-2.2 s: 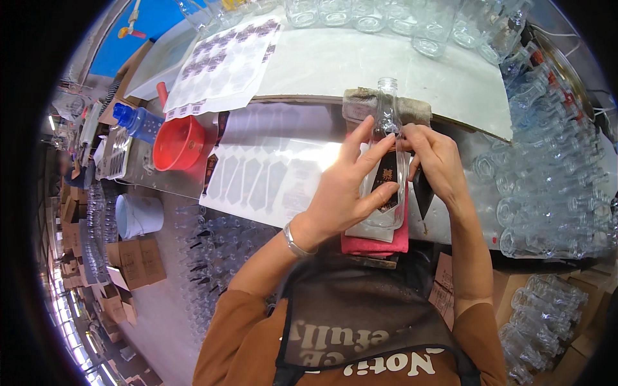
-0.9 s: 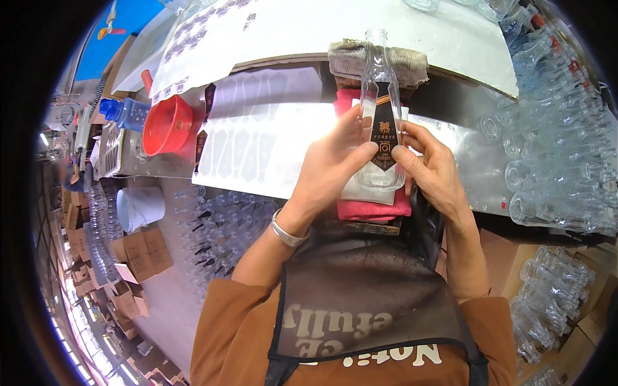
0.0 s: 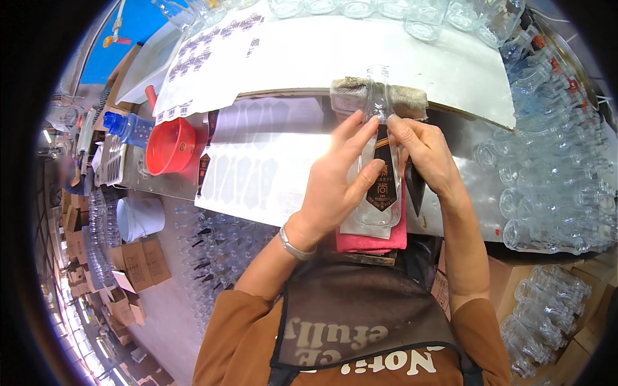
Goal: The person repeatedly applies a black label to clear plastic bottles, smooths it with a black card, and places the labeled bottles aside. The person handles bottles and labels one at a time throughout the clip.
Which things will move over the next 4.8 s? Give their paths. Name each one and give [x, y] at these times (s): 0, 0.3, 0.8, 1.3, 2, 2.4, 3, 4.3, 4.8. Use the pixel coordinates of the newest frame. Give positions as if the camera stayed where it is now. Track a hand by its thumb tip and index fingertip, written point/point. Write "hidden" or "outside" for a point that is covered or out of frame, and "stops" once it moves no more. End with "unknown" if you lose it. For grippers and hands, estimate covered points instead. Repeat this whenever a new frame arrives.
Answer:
black smoothing card: [414, 188] [414, 189] [417, 191] [442, 162] [410, 112] [431, 122] [414, 192] [373, 225] [412, 103]
left hand: [379, 165]/[374, 118] [381, 165]/[371, 118] [375, 115]/[371, 116] [384, 126]/[369, 114] [388, 124]/[373, 116] [386, 112]/[377, 126] [372, 110]/[383, 124] [379, 227]/[351, 151] [380, 230]/[344, 148]
right hand: [391, 120]/[385, 143] [389, 120]/[385, 142] [389, 129]/[383, 139] [457, 136]/[444, 130] [410, 96]/[395, 73] [451, 95]/[437, 86] [411, 147]/[389, 116] [392, 221]/[372, 208] [413, 111]/[406, 94]

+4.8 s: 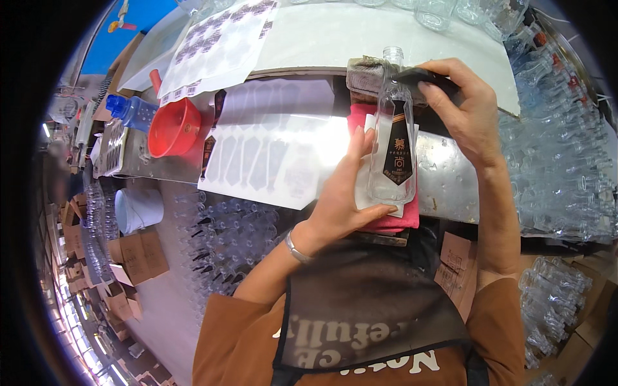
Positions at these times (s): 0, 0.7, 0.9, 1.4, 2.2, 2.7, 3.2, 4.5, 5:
black tie-shaped label: [399, 148] [398, 147] [400, 147] [398, 150] [396, 151] [396, 149] [399, 147] hidden [386, 141]
black smoothing card: [425, 83] [427, 170] [430, 141] [432, 79] [423, 180] [447, 127] [399, 75] [439, 222] [446, 216]
left hand: [392, 209]/[359, 125] [395, 207]/[360, 127] [394, 203]/[359, 127] [386, 189]/[353, 118] [384, 92]/[388, 106] [373, 86]/[375, 99] [393, 212]/[358, 125] [403, 194]/[361, 122] [384, 199]/[364, 143]
right hand: [426, 90]/[419, 75] [432, 176]/[424, 155] [400, 226]/[382, 212] [435, 79]/[437, 55] [419, 132]/[405, 103] [469, 97]/[446, 95] [410, 80]/[399, 60] [430, 168]/[402, 172] [406, 197]/[415, 173]

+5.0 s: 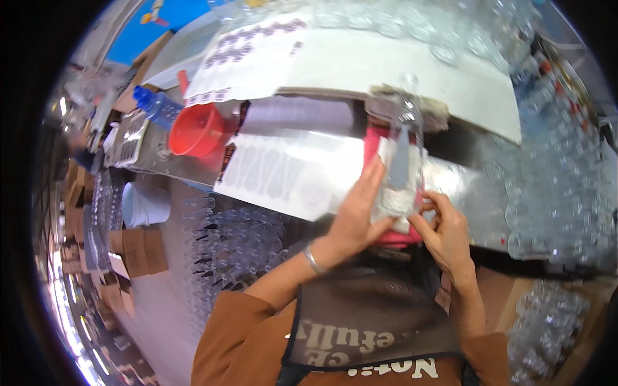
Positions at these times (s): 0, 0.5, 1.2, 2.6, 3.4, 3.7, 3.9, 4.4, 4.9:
clear bottle: [403, 152] [408, 155] [408, 155] [415, 156] [409, 148] [407, 152] [406, 150] [406, 155] [406, 155]
black smoothing card: [449, 236] [455, 232] [456, 237] [448, 237] [443, 234] [441, 233] [439, 232] [429, 220] [429, 219]
barcode label: hidden hidden [243, 82] hidden [411, 154] [410, 172] [408, 168] stops
left hand: [393, 216]/[380, 163] [252, 62]/[231, 54] [247, 97]/[246, 84] [198, 119]/[199, 123] [411, 211]/[430, 156] [404, 224]/[423, 184] [394, 179]/[407, 146] stops
right hand: [414, 216]/[424, 194] [456, 193]/[457, 182] [460, 198]/[460, 187] [448, 198]/[446, 190] [405, 218]/[422, 188] [409, 219]/[422, 188] [433, 186]/[430, 169] [415, 172]/[416, 157] [416, 173]/[416, 156]

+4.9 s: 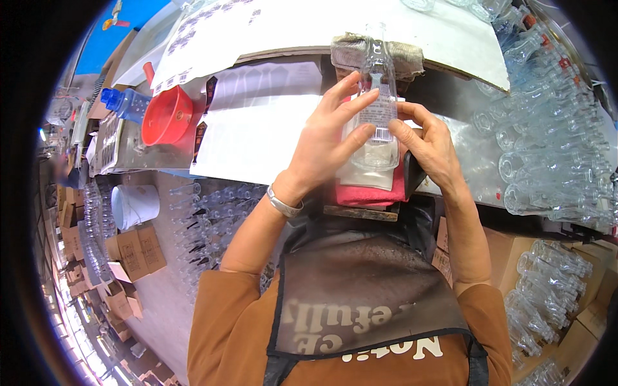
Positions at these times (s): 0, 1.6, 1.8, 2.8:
black smoothing card: [413, 174] [387, 41] [359, 174] [421, 86]
left hand: [371, 129]/[377, 93] [392, 173]/[327, 100] [388, 176]/[337, 108] [376, 175]/[339, 111]
right hand: [391, 124]/[391, 107] [385, 74]/[373, 60] [372, 138]/[360, 129] [416, 113]/[413, 92]

